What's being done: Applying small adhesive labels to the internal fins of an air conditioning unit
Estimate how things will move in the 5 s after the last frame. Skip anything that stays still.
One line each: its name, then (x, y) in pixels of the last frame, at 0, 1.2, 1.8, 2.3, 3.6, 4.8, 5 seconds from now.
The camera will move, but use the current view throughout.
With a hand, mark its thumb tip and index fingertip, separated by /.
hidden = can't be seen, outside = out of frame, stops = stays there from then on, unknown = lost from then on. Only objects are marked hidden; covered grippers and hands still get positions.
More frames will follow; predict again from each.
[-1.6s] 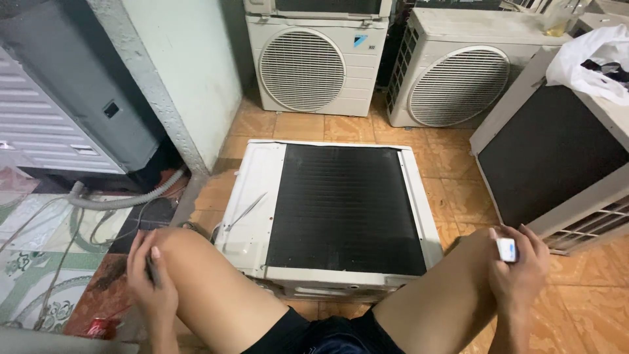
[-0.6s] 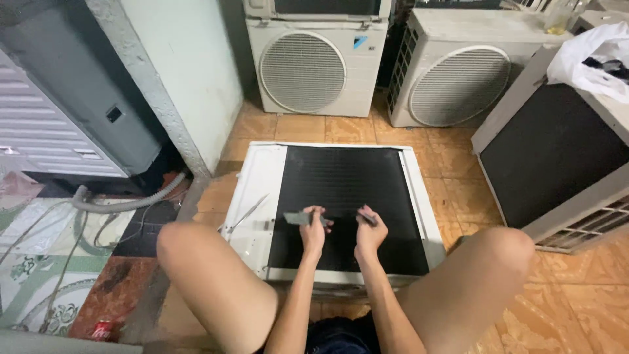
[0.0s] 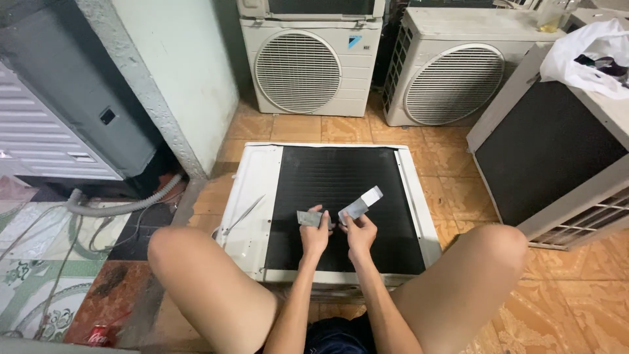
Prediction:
grey metal strip with white label: (360, 205) (358, 210) (359, 210) (358, 212) (363, 212) (364, 218) (366, 219)
left hand: (325, 212)/(321, 206) (332, 218)/(325, 221) (330, 214)/(321, 221) (324, 214)/(323, 225) (322, 211)/(326, 230) (338, 225)/(331, 228) (338, 224)/(330, 228)
right hand: (345, 213)/(351, 211) (340, 218)/(346, 220) (345, 215)/(349, 217) (339, 219)/(349, 215) (343, 215)/(341, 226) (346, 227)/(346, 236) (348, 226)/(345, 234)

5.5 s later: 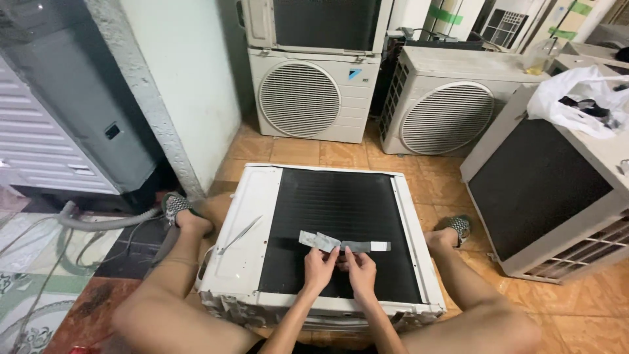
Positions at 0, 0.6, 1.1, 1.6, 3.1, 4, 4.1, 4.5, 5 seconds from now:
left hand: (338, 250)/(330, 250) (330, 246)/(324, 252) (330, 252)/(323, 239) (331, 254)/(323, 237) (334, 252)/(322, 242) (337, 251)/(329, 256) (336, 252)/(328, 260) stops
right hand: (348, 250)/(345, 256) (348, 254)/(348, 261) (346, 256)/(346, 264) (345, 261)/(345, 266) (347, 262)/(349, 260) (347, 258)/(351, 269) (347, 256)/(352, 266) (345, 254)/(347, 260) (362, 246)/(345, 261)

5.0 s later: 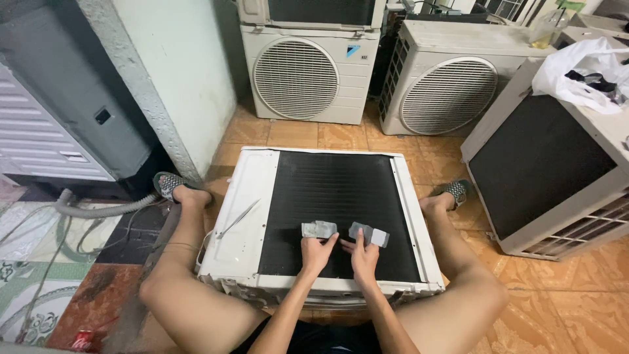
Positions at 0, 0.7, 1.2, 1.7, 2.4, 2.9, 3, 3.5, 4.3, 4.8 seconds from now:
worn grey metal strips: (318, 230) (303, 229) (308, 228) (310, 229) stops
grey metal strip with white label: (369, 235) (353, 239) (352, 250) (358, 246) (357, 237) (364, 237) (367, 239) (362, 233) (358, 230) (355, 234)
left hand: (337, 230)/(330, 241) (317, 230)/(323, 237) (325, 231)/(325, 247) (328, 233)/(326, 249) (328, 234)/(327, 251) (330, 233)/(331, 248) (329, 231)/(332, 247) (327, 234)/(324, 251) (334, 236)/(324, 249) (335, 237)/(326, 245)
right hand: (360, 226)/(343, 241) (343, 237)/(343, 230) (340, 244)/(338, 232) (339, 238)/(338, 232) (341, 243)/(340, 247) (338, 236)/(342, 239) (341, 234)/(341, 243) (340, 238)/(341, 251) stops

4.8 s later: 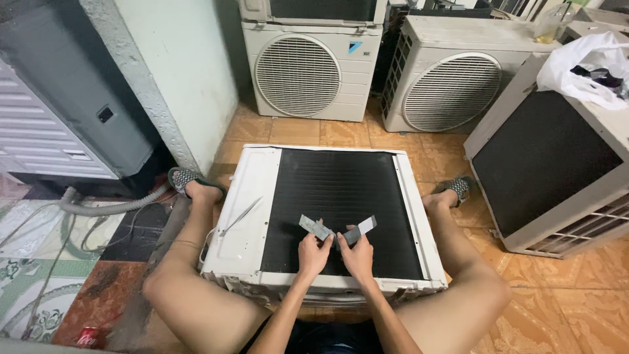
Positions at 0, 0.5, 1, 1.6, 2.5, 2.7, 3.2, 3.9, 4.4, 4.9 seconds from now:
worn grey metal strips: (316, 228) (316, 230) (313, 236) (312, 237) (310, 241) (313, 251) (309, 265) (314, 259) (318, 259) (320, 257)
grey metal strip with white label: (358, 231) (359, 232) (358, 237) (358, 237) (369, 236) (375, 240) (393, 271) (381, 258) (379, 260) (367, 260)
left hand: (337, 234)/(329, 242) (331, 233)/(323, 248) (331, 237)/(325, 241) (327, 241)/(320, 228) (323, 243)/(314, 230) (325, 252)/(318, 239) (323, 264)/(313, 251) (328, 261)/(319, 247) (328, 263)/(323, 248) (330, 255)/(327, 246)
right hand: (338, 237)/(348, 229) (338, 235)/(349, 229) (341, 244)/(352, 230) (343, 242)/(352, 230) (354, 236)/(362, 227) (360, 239)/(369, 231) (379, 267)/(400, 280) (369, 259)/(374, 264) (370, 261)/(377, 261) (366, 257)/(367, 260)

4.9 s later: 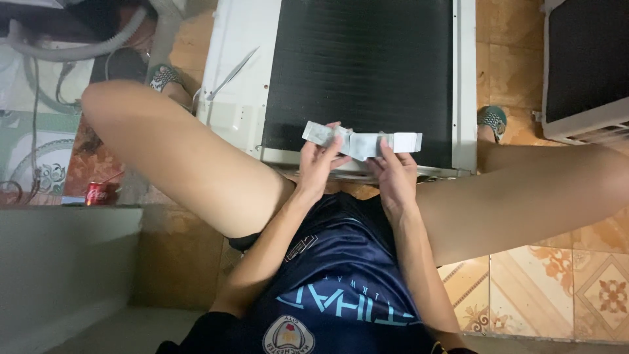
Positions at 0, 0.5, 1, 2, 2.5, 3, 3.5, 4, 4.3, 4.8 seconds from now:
left hand: (340, 136)/(337, 124) (330, 138)/(320, 115) (334, 139)/(328, 118) (335, 139)/(331, 121) (336, 138)/(332, 120) (336, 138)/(333, 122) (337, 138)/(334, 121) (342, 140)/(339, 124) (344, 140)/(342, 123) (339, 141)/(337, 124)
right hand: (385, 140)/(384, 144) (377, 143)/(381, 146) (371, 144)/(378, 148) (372, 145)/(378, 153) (370, 148)/(377, 157) (369, 147)/(371, 159) (372, 148)/(376, 155) stops

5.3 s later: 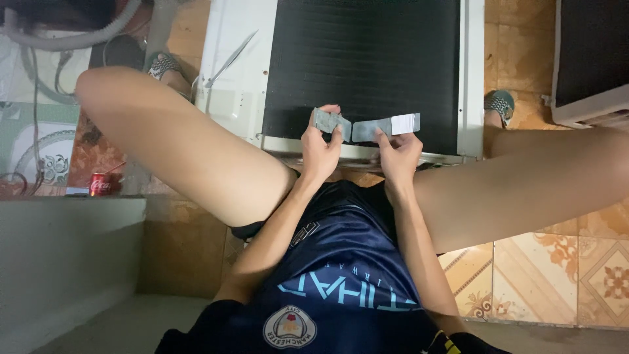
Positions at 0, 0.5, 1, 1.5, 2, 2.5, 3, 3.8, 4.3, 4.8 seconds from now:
worn grey metal strips: (331, 123) (331, 123) (331, 123) (331, 123) (332, 123) (333, 123) (333, 123) (332, 123) (324, 120) (324, 110)
grey metal strip with white label: (386, 127) (386, 127) (386, 128) (386, 128) (384, 127) (384, 127) (385, 128) (389, 126) (378, 122) (377, 115)
left hand: (337, 127)/(336, 108) (338, 126)/(336, 108) (339, 126)/(336, 110) (339, 127)/(335, 109) (340, 127)/(337, 110) (341, 127)/(339, 109) (340, 127)/(338, 110) (340, 127)/(338, 110) (350, 125)/(338, 103) (351, 131)/(328, 97)

